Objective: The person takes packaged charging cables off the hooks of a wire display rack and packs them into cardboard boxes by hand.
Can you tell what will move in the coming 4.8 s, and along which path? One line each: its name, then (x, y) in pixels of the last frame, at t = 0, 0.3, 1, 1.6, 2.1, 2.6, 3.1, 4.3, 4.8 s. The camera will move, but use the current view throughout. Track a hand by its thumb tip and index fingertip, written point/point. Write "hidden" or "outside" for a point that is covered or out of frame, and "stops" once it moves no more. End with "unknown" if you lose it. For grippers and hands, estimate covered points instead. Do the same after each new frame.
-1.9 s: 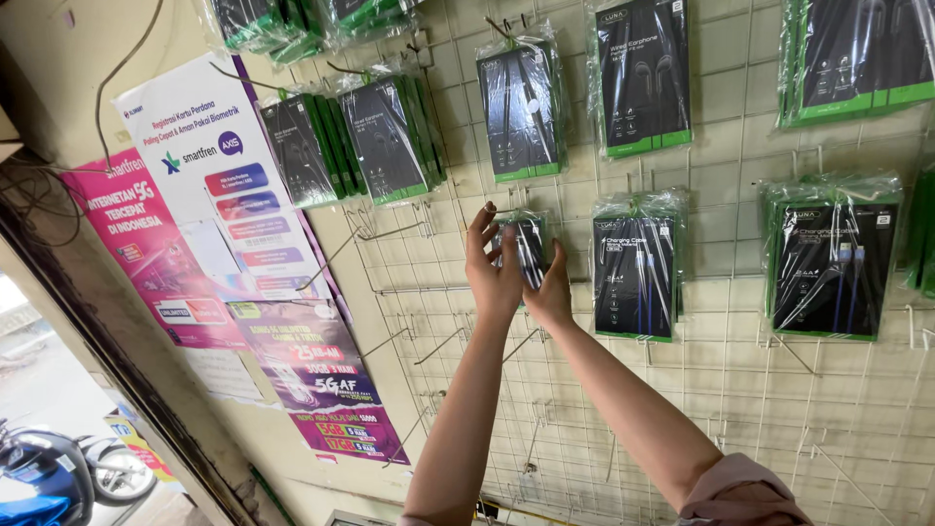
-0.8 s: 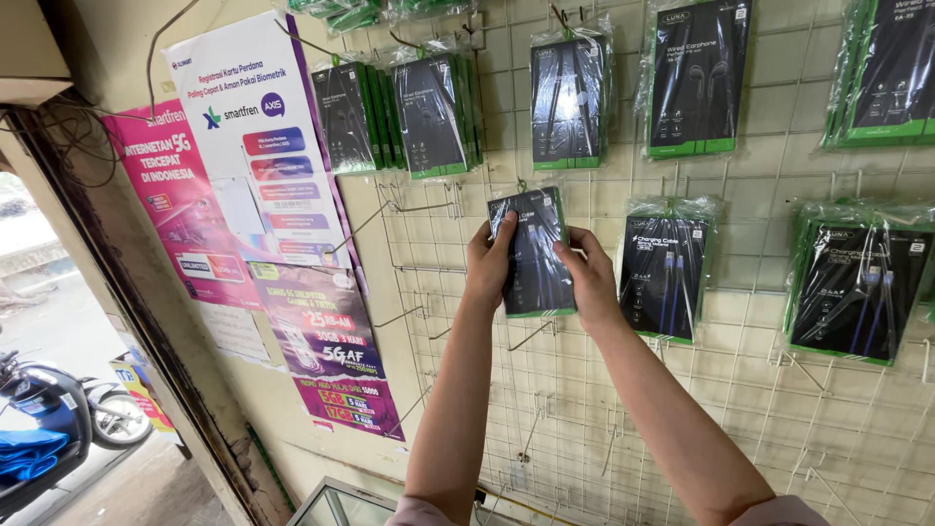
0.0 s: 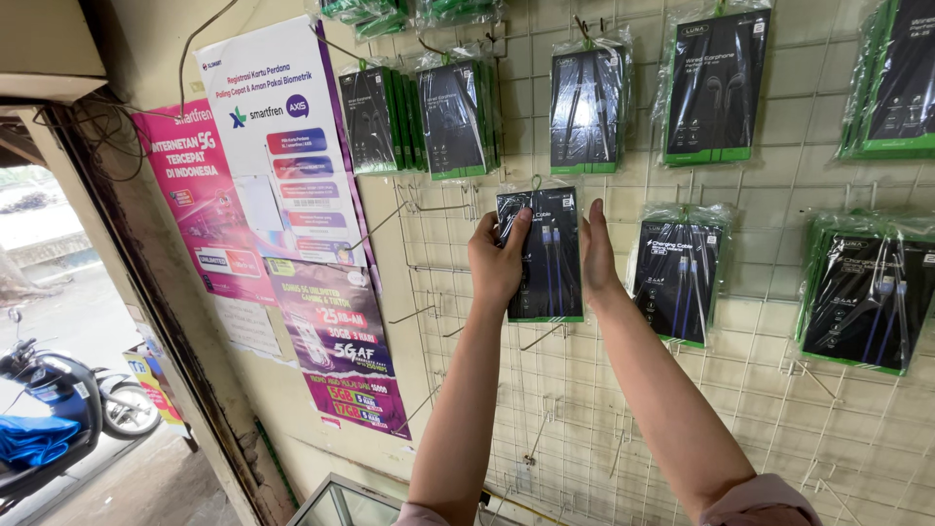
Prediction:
black and green blue-cable packs: (541, 254) (502, 279) (362, 483) outside outside outside outside outside outside
left hand: (525, 212)/(523, 229) (481, 244)/(479, 258) (351, 511)/(345, 506) outside outside outside outside outside outside
right hand: (599, 205)/(567, 208) (541, 266)/(529, 240) (379, 502)/(380, 483) outside outside outside outside outside outside/(409, 508)

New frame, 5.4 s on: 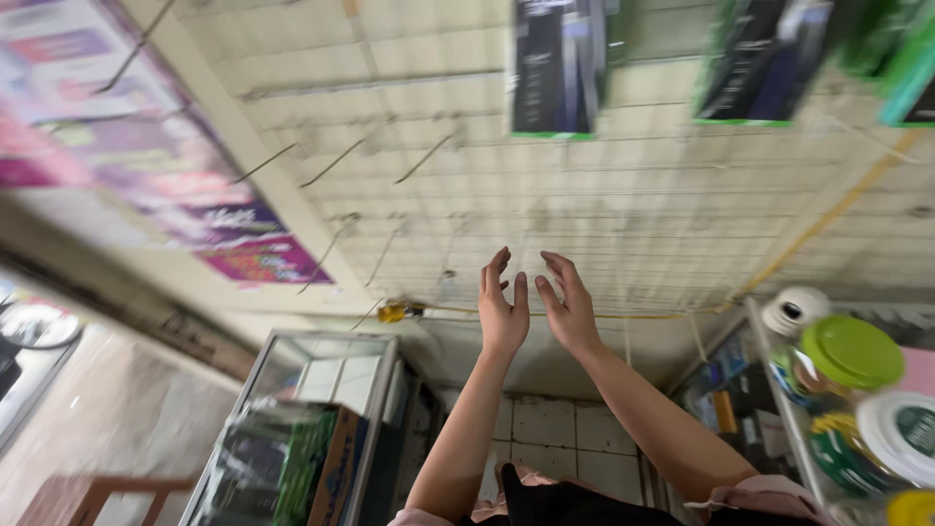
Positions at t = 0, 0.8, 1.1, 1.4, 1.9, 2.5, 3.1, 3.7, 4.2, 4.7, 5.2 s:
cardboard box full of cable packs: (285, 470) (285, 470) (285, 470) (285, 470) (285, 470) (285, 470) (285, 470) (285, 470) (285, 470) (285, 470) (321, 456)
left hand: (522, 273)/(508, 248) (656, 321)/(645, 296) (673, 341)/(664, 313) (668, 359)/(677, 334) (608, 396)/(615, 380) (543, 487)/(538, 448) (488, 499)/(473, 464) outside outside outside outside
right hand: (540, 278)/(545, 253) (698, 334)/(706, 317) (689, 340)/(699, 320) (678, 353)/(685, 331) (622, 401)/(635, 389) (565, 485)/(587, 462) (546, 489)/(565, 468) outside/(532, 522) outside (420, 509)/(426, 489) (372, 372)/(366, 366)

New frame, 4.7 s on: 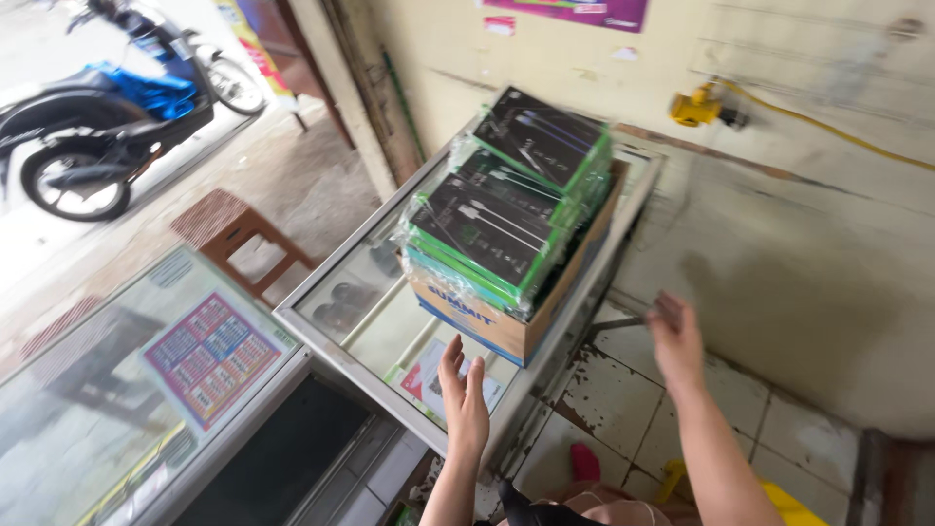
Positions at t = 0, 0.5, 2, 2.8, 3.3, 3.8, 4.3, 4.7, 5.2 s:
black and green blue-cable packs: (538, 137) (538, 137) (411, 346) outside outside outside outside outside outside
cardboard box full of cable packs: (511, 226) (504, 218) (402, 375) outside outside outside outside outside outside
left hand: (478, 362)/(456, 338) (427, 286)/(412, 286) outside outside outside outside outside outside outside
right hand: (653, 313)/(662, 294) (601, 136)/(585, 135) (404, 339)/(385, 350) (289, 459)/(272, 469) (265, 505)/(250, 508) outside outside outside outside

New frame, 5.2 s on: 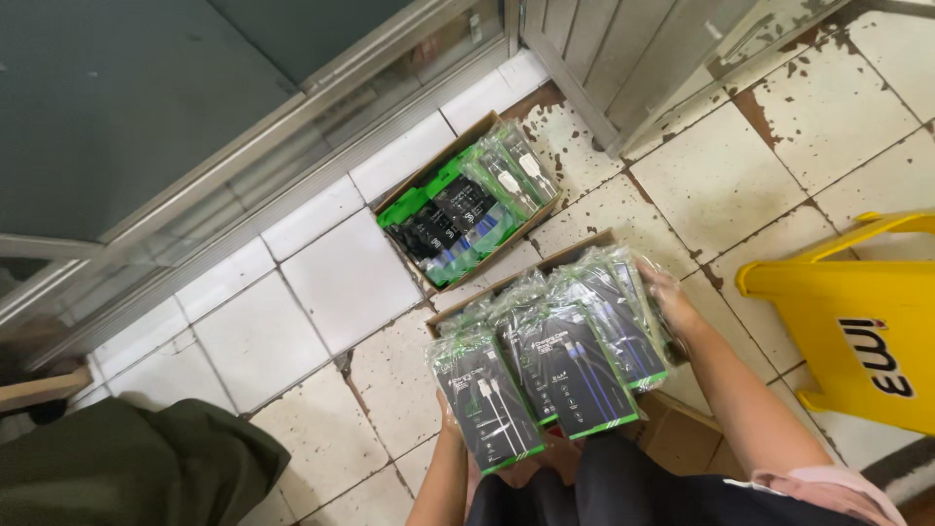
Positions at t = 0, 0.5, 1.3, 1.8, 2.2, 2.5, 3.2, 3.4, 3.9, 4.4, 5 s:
black and green blue-cable packs: (576, 373) (548, 355) (544, 365) (516, 363) (648, 217) (648, 217) (648, 217) (648, 217) (648, 217) (648, 217) hidden
cardboard box full of cable packs: (548, 358) (529, 342) (521, 344) (503, 334) (549, 217) stops
empty Summit cardboard box: (678, 438) (678, 438) (678, 438) (678, 438) (678, 438) (678, 438) (678, 438) (678, 438) (760, 388) (761, 393) outside
left hand: (450, 364)/(472, 355) (463, 352)/(482, 347) (426, 370)/(450, 356) (430, 398)/(450, 378) (454, 402)/(444, 382) (682, 360)/(613, 332) outside outside/(894, 305) (870, 363)/(840, 357) outside outside
right hand: (645, 290)/(630, 262) (599, 280)/(583, 250) (643, 285)/(636, 275) (589, 380)/(561, 374) (630, 462)/(611, 444) (903, 518)/(841, 484) outside outside outside outside outside

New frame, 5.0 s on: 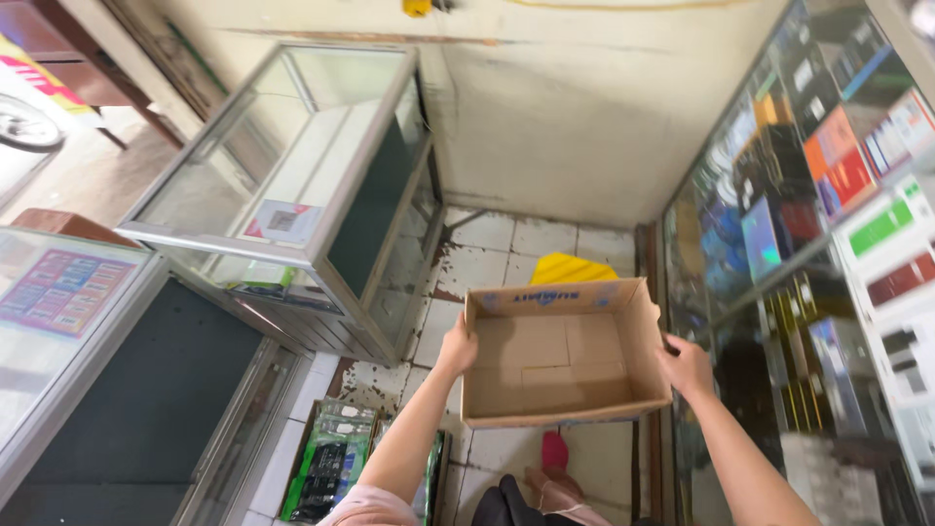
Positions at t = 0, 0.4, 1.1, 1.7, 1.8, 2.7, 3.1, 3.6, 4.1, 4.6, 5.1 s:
empty Summit cardboard box: (564, 352) (512, 232) (351, 170) (320, 172) (318, 173) (316, 197) stops
yellow plastic stool: (573, 272) (573, 272) (573, 272) (573, 272) (573, 272) (573, 272) (573, 272) (573, 272) (622, 287) (621, 290) (625, 302)
left hand: (471, 332)/(460, 310) (424, 246)/(406, 214) (285, 202)/(254, 186) (270, 200)/(232, 194) (270, 202)/(230, 196) (473, 132)/(459, 118) (587, 194)/(577, 180) (595, 292)/(579, 275) (585, 289)/(569, 288) (598, 288)/(579, 271) (628, 197)/(621, 160)
right hand: (654, 347)/(661, 330) (593, 203)/(595, 193) (404, 119)/(404, 108) (354, 107)/(351, 100) (354, 107)/(350, 101) (552, 134)/(558, 110) (671, 204)/(679, 185) (681, 296)/(701, 288) (650, 290)/(675, 284) (648, 285)/(671, 269) (695, 211)/(732, 176)

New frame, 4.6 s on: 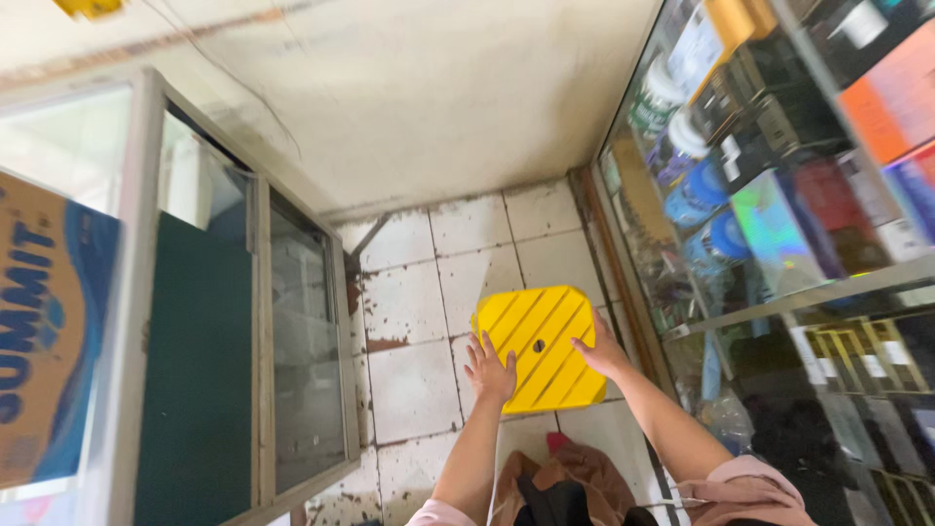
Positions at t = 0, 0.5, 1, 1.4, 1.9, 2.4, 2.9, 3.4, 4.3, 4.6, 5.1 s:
yellow plastic stool: (539, 349) (573, 474) (573, 474) (573, 474) hidden hidden hidden hidden hidden hidden hidden
left hand: (511, 356)/(480, 335) (526, 319)/(494, 262) (477, 315)/(407, 236) (432, 171)/(331, 62) unknown
right hand: (571, 337)/(589, 301) (630, 305)/(673, 240) (719, 288)/(811, 166) (626, 95)/outside unknown

